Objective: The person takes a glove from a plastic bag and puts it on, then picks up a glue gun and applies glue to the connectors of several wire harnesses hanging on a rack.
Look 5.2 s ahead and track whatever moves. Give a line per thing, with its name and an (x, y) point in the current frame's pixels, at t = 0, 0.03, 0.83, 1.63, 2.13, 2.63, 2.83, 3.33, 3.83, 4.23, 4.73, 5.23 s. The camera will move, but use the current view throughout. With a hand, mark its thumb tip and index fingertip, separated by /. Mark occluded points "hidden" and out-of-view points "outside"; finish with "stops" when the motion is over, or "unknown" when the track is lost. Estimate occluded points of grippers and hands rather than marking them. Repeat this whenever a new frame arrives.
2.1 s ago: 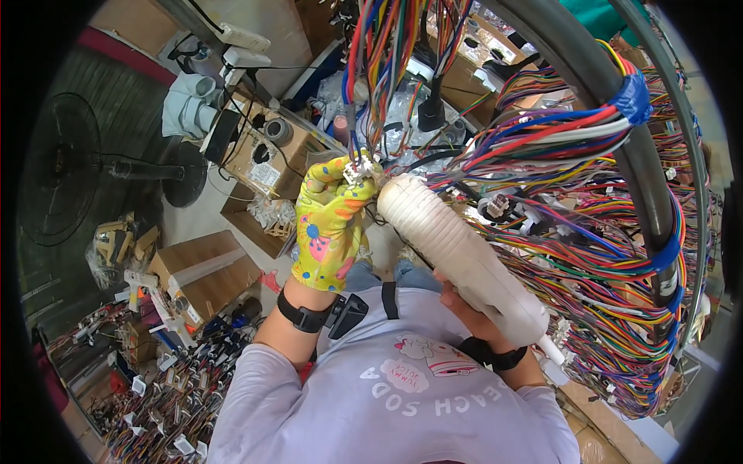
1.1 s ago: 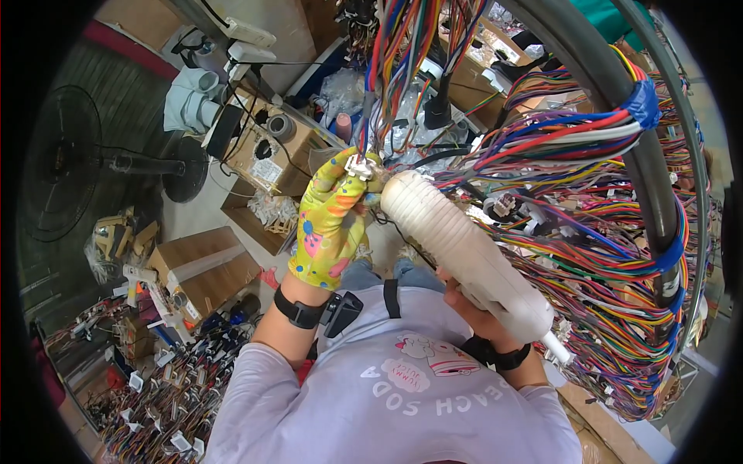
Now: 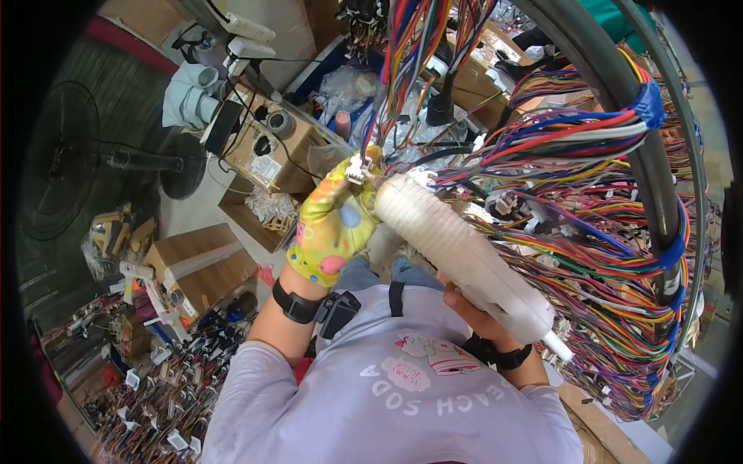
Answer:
white hot glue gun: (468, 260) (468, 260) (470, 260) (471, 259) (467, 266) (463, 269) (463, 268) (468, 270) (479, 262) (452, 248) (460, 255) (488, 266)
multicolored wire harness with blue tape: (409, 58) (409, 58) (406, 59) (403, 58) (403, 57) (403, 56) (406, 55) (405, 55) (422, 42) (352, 53) (365, 54) (446, 39)
left hand: (347, 183)/(368, 151) (343, 182)/(369, 152) (340, 175)/(377, 159) (342, 173)/(378, 159) (333, 175)/(372, 158) (329, 178)/(371, 160) (334, 178)/(374, 159) (332, 177)/(371, 162) (329, 203)/(377, 166) (326, 172)/(356, 161) (329, 182)/(357, 155) (356, 169)/(364, 141)
right hand: (449, 294)/(450, 267) (448, 293)/(449, 266) (446, 298)/(448, 272) (440, 287)/(443, 266) (448, 295)/(450, 276) (444, 301)/(446, 276) (441, 303)/(443, 276) (444, 303)/(447, 278) (460, 294)/(462, 272) (449, 293)/(444, 264) (452, 304)/(452, 267) (464, 308)/(473, 258)

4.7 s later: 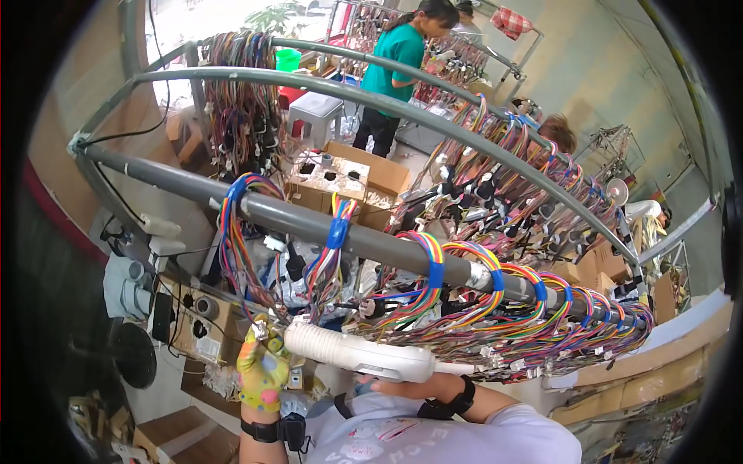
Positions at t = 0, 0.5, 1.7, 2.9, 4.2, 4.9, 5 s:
white hot glue gun: (360, 353) (379, 350) (380, 358) (384, 356) (380, 357) stops
multicolored wire harness with blue tape: (238, 249) (244, 246) (236, 274) stops
left hand: (250, 341)/(260, 318) (262, 328)/(260, 308) (273, 341)/(255, 333) (272, 339)/(254, 332) (272, 342)/(264, 318) stops
right hand: (375, 387)/(359, 363) (379, 384)/(367, 350) (377, 390)/(363, 360) (383, 385)/(367, 363) stops

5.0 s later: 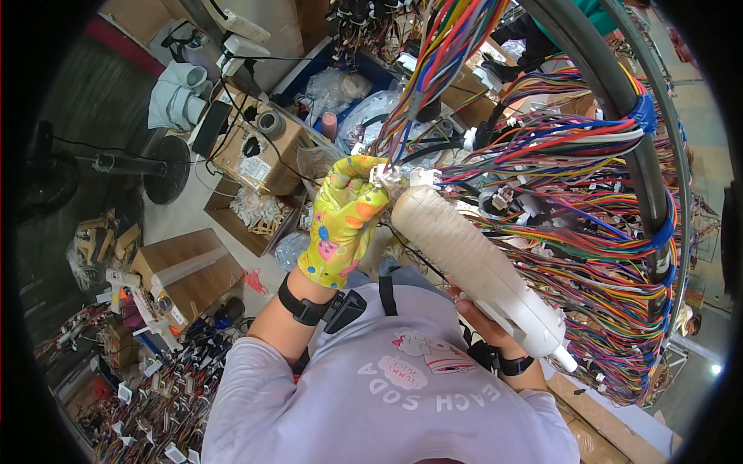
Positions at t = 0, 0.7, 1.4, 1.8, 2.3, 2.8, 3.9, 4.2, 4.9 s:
white hot glue gun: (478, 270) (485, 271) (509, 268) (529, 284) (532, 287) (515, 294) (499, 291) (501, 285) (503, 285)
multicolored wire harness with blue tape: (441, 60) (442, 60) (462, 39) (415, 115) stops
multicolored wire harness with blue tape: (560, 144) (560, 144) (560, 144) (560, 144) (550, 131) (513, 133) (515, 161) stops
left hand: (376, 202)/(369, 159) (379, 194)/(365, 160) (365, 164)/(386, 137) (364, 169)/(381, 157) (426, 212)/(435, 188) (431, 235)/(419, 201) (432, 244)/(416, 216) (431, 244)/(415, 215) (429, 245)/(411, 220)
right hand: (460, 306)/(465, 267) (464, 305)/(472, 264) (477, 321)/(492, 264) (483, 330)/(504, 269) (504, 328)/(514, 283) (501, 324)/(513, 290) (488, 319)/(491, 293) (485, 318)/(484, 300) (486, 315)/(488, 294)

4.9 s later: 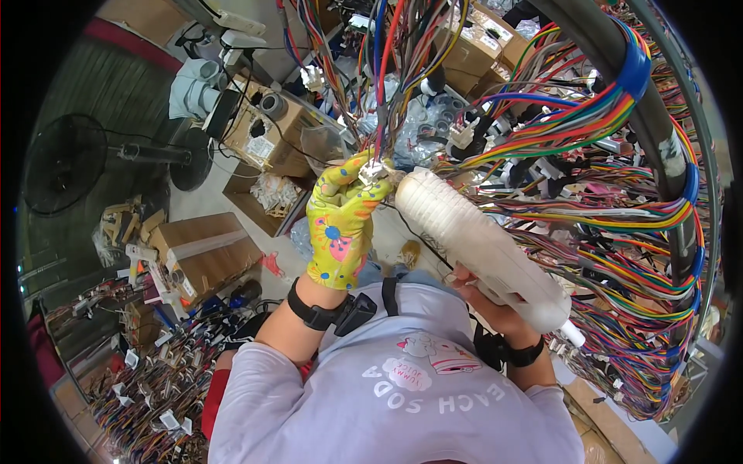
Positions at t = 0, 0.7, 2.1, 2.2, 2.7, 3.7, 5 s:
white hot glue gun: (484, 249) (482, 255) (485, 264) (479, 266) (485, 260) stops
left hand: (376, 189)/(356, 164) (374, 193)/(355, 163) (377, 198)/(357, 169) (376, 198)/(355, 167) (378, 199)/(359, 168) (352, 191)/(372, 161) (348, 186)/(387, 170)
right hand: (466, 286)/(464, 258) (468, 289)/(465, 266) (470, 293)/(470, 266) (468, 296)/(469, 268) (469, 294)/(466, 277) (467, 298)/(464, 276) (464, 296)/(465, 268)

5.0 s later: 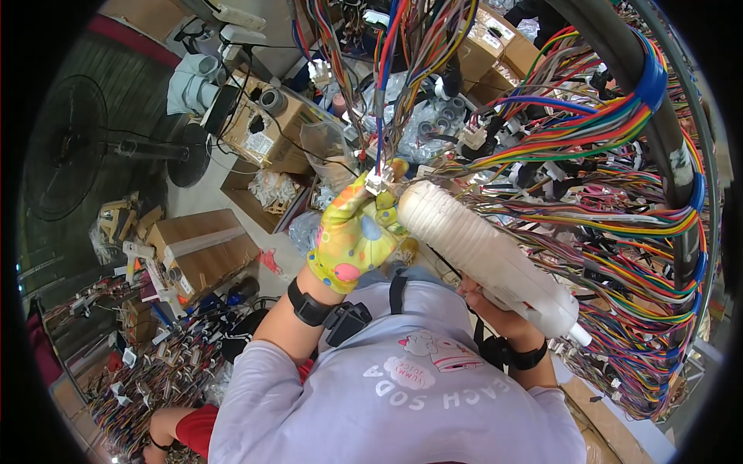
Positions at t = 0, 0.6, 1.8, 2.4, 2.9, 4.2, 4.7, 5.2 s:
white hot glue gun: (490, 259) (492, 261) (508, 270) (527, 285) (539, 293) (537, 305) (547, 311) (543, 308)
multicolored wire harness with blue tape: (411, 56) (411, 51) (424, 34) (446, 9) stops
multicolored wire harness with blue tape: (576, 130) (576, 130) (576, 130) (565, 116) (600, 145) (636, 157) (632, 162) (645, 186)
left hand: (352, 182)/(392, 167) (353, 180)/(393, 167) (370, 157)/(390, 138) (467, 160)/(459, 121) (441, 259)/(440, 225) (501, 142)/(501, 117) (482, 179)/(491, 132) (502, 203)/(506, 151)
right hand: (468, 295)/(469, 267) (472, 294)/(476, 268) (486, 306)/(493, 268) (513, 323)/(513, 278) (514, 333)/(531, 286) (523, 338)/(538, 305) (536, 337)/(551, 308) (529, 335)/(540, 314)

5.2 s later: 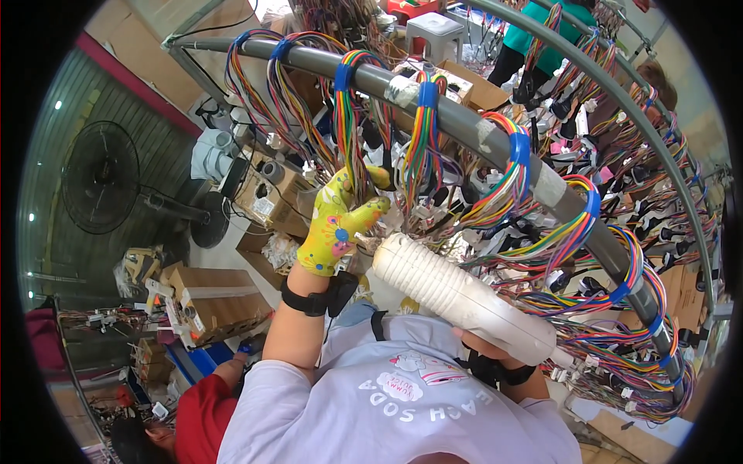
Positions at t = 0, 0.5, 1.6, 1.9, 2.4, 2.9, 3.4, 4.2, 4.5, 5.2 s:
white hot glue gun: (463, 298) (467, 297) (474, 289) (477, 289) (478, 295) (467, 297) (450, 289) (438, 286) stops
multicolored wire harness with blue tape: (347, 128) (349, 130) (344, 123) (340, 126) (340, 133) (346, 145) (399, 133) stops
left hand: (378, 202)/(379, 168) (369, 211)/(383, 184) (360, 171)/(340, 134) (350, 210)/(336, 164) (308, 320)/(314, 268) (329, 255)/(339, 231) (339, 237)/(350, 214) (343, 225)/(353, 209) stops
right hand: (457, 328)/(459, 303) (460, 328)/(464, 296) (454, 325)/(458, 295) (455, 323)/(459, 296) (460, 332)/(463, 283) (453, 331)/(453, 298) (445, 327)/(446, 281) (429, 315)/(431, 286) (431, 314)/(426, 286) (438, 317)/(428, 290)

